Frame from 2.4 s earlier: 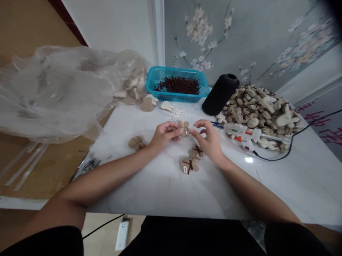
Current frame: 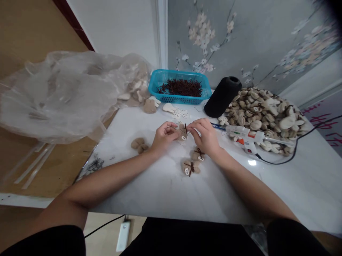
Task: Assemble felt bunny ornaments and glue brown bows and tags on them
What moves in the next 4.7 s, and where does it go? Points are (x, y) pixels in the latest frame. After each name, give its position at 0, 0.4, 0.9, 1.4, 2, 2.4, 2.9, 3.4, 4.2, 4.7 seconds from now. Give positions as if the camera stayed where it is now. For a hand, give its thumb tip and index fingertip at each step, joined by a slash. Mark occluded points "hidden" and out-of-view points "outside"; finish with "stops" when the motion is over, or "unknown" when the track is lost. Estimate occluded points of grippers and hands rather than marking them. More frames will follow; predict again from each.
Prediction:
tan felt bunny ornament: (182, 132) (182, 134) (183, 135) (183, 135) (193, 145) (193, 146) (196, 149) (197, 153) (197, 151) hidden
tan felt bunny ornament with bow and tag: (198, 154) (198, 154) (198, 154) (198, 154) (198, 154) (198, 154) (198, 154) (209, 148) (202, 145) (218, 139)
brown ribbon bow: (185, 129) (185, 132) (184, 133) (185, 133) (195, 146) (195, 147) (197, 150) (203, 150) hidden hidden
small white tag: (183, 138) (185, 139) (186, 140) (186, 140) (193, 153) (193, 153) (195, 157) (203, 156) (200, 155) hidden
left hand: (182, 132)/(178, 127) (184, 134)/(178, 127) (184, 135)/(180, 128) (184, 136)/(180, 128) (193, 149)/(188, 139) (193, 149)/(189, 138) (194, 151)/(190, 140) (201, 163)/(199, 148) (200, 162)/(191, 159) (202, 177)/(195, 169)
right hand: (191, 129)/(187, 129) (189, 132)/(185, 133) (189, 134)/(186, 135) (189, 133)/(187, 136) (196, 146)/(192, 142) (196, 148)/(192, 144) (196, 152)/(192, 147) (217, 150)/(212, 149) (205, 151)/(203, 149) (235, 149)/(237, 143)

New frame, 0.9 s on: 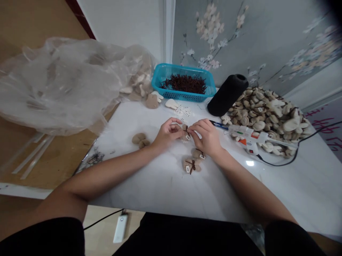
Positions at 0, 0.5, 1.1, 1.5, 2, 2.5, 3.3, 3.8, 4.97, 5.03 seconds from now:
tan felt bunny ornament: (185, 132) (185, 132) (195, 142) (195, 143) (198, 146) (199, 151) (198, 149) hidden hidden hidden
tan felt bunny ornament with bow and tag: (199, 154) (199, 154) (199, 154) (199, 154) (199, 154) (210, 146) (202, 143) (220, 138) hidden hidden
brown ribbon bow: (186, 130) (187, 130) (198, 144) (198, 145) (200, 148) (205, 148) hidden hidden hidden hidden
small white tag: (188, 137) (188, 137) (195, 150) (194, 151) (196, 154) (204, 154) (201, 153) hidden hidden hidden
left hand: (186, 132)/(182, 124) (186, 133)/(182, 125) (195, 146)/(191, 136) (195, 147)/(191, 135) (196, 148)/(192, 138) (202, 161)/(200, 145) (201, 160)/(192, 157) (203, 175)/(196, 167) (262, 90)/(266, 84) (261, 93)/(258, 89)
right hand: (191, 131)/(188, 132) (191, 131)/(189, 133) (198, 144)/(194, 139) (198, 146)/(194, 142) (198, 150)/(194, 145) (220, 148)/(214, 147) (206, 150)/(204, 147) (239, 148)/(241, 142) (298, 125)/(291, 123) (294, 130)/(286, 129)

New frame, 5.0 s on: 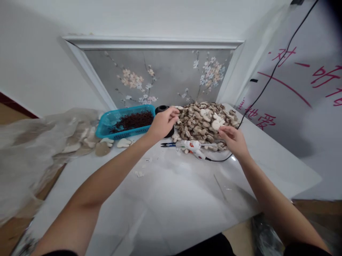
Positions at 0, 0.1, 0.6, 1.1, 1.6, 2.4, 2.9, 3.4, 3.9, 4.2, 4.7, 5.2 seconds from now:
tan felt bunny ornament: (90, 204) (90, 204) (90, 204) (102, 212) (149, 201) (154, 188) (154, 188) (154, 188) (154, 188) (154, 188) (159, 183) (161, 174)
white hot glue gun: (190, 146) (190, 146) (192, 148) (213, 149) (209, 157) (200, 158) (199, 158) (200, 156) (202, 155) (201, 155) (201, 156) (188, 166)
bunch of brown ribbon bows: hidden hidden hidden hidden hidden hidden (116, 128) (112, 111) (140, 155) stops
left hand: (178, 120)/(180, 115) (172, 127)/(172, 123) (70, 195)/(70, 187) (110, 213)/(112, 199) (154, 195)/(152, 199) (126, 131)/(124, 117) (121, 125)/(121, 124) (113, 113)/(110, 112) (142, 155)/(140, 154) (148, 153)/(144, 136) (162, 186)/(153, 183) (160, 179)/(159, 178)
right hand: (219, 132)/(218, 131) (219, 137)/(218, 135) (196, 158)/(201, 158) (214, 158)/(219, 162) (209, 164)/(215, 171) (199, 165)/(213, 174) (199, 165)/(210, 173) (200, 162)/(211, 171) (200, 161)/(211, 169) (200, 162)/(212, 170) (197, 165)/(210, 173) (187, 173)/(198, 179)

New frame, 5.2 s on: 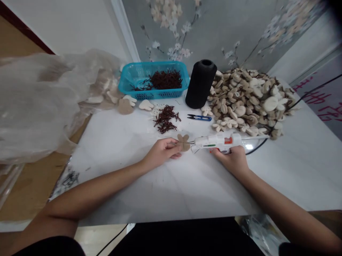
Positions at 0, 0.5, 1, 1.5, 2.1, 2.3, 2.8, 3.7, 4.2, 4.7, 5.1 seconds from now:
tan felt bunny ornament: (183, 143) (183, 144) (183, 145) (182, 142) (183, 142) (182, 142) (181, 140) (146, 132) (146, 131) (148, 132) (150, 133)
white hot glue gun: (219, 142) (218, 142) (219, 142) (227, 139) (222, 143) (223, 143) (229, 141) (242, 139) stops
left hand: (184, 148)/(180, 147) (184, 149)/(179, 150) (184, 149)/(179, 151) (182, 148)/(177, 147) (183, 147)/(178, 148) (183, 147)/(178, 148) (180, 148)/(177, 145) (146, 137)/(144, 138) (146, 136)/(144, 136) (147, 138)/(147, 137) (148, 139)/(148, 138)
right hand: (213, 148)/(226, 157) (215, 149)/(226, 159) (215, 150)/(229, 159) (215, 147)/(235, 159) (218, 152)/(229, 160) (219, 152)/(229, 161) (222, 147)/(234, 158) (193, 149)/(190, 146) (174, 134)/(173, 132) (181, 143)/(177, 141) (179, 141)/(177, 140)

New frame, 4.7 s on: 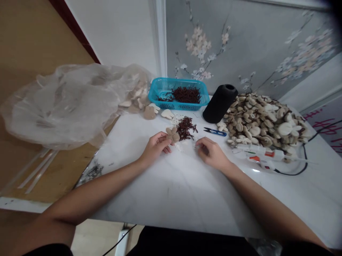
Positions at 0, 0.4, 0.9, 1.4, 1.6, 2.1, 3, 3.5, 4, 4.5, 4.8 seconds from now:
tan felt bunny ornament: (173, 135) (174, 136) (175, 137) (176, 138) (176, 138) (179, 143) (183, 149) (184, 149) (182, 150) (185, 150) (185, 150)
left hand: (172, 140)/(171, 140) (172, 141)/(171, 141) (174, 143)/(172, 143) (175, 143)/(173, 143) (175, 144)/(173, 144) (178, 148)/(175, 149) (183, 153)/(181, 154) (183, 154)/(181, 154) (181, 154)/(179, 154) (183, 156)/(180, 156) (183, 156)/(181, 157)
right hand: (200, 150)/(196, 148) (198, 148)/(196, 147) (202, 147)/(196, 147) (200, 149)/(196, 149) (204, 148)/(197, 148) (203, 150)/(200, 151) (189, 153)/(188, 150) (187, 154)/(196, 143) (195, 137)/(193, 136) (201, 150)/(197, 151) (199, 150)/(198, 151)

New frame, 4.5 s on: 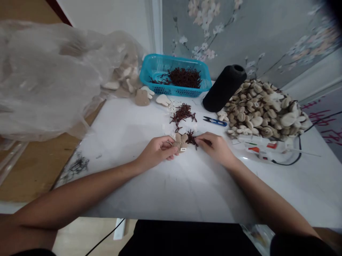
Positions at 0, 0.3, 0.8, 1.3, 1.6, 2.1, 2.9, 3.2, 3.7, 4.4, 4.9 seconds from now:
tan felt bunny ornament: (181, 142) (181, 142) (182, 143) (182, 143) (182, 155) (180, 164) (178, 164) (180, 163) (180, 162) (180, 157) (180, 156)
small white tag: (183, 149) (183, 150) (184, 152) (184, 151) (182, 163) (179, 169) (178, 170) (178, 169) (179, 168) hidden hidden
brown ribbon bow: hidden hidden hidden (216, 138) (193, 153) (183, 162) (182, 163) (182, 161) (183, 161) (183, 157) (182, 158)
left hand: (179, 148)/(176, 148) (179, 149)/(177, 149) (180, 150)/(177, 151) (180, 150)/(177, 151) (180, 158)/(178, 159) (176, 164)/(175, 167) (176, 164)/(174, 166) (177, 163)/(175, 164) (180, 162)/(177, 164) (183, 166)/(179, 155) (184, 166)/(179, 153)
right hand: (198, 141)/(194, 142) (196, 142)/(194, 143) (197, 142)/(195, 142) (213, 135)/(211, 138) (199, 151)/(196, 152) (190, 160)/(186, 163) (189, 162)/(183, 164) (188, 159)/(190, 152) (186, 162)/(191, 150) (187, 158)/(190, 146) (189, 160)/(191, 143)

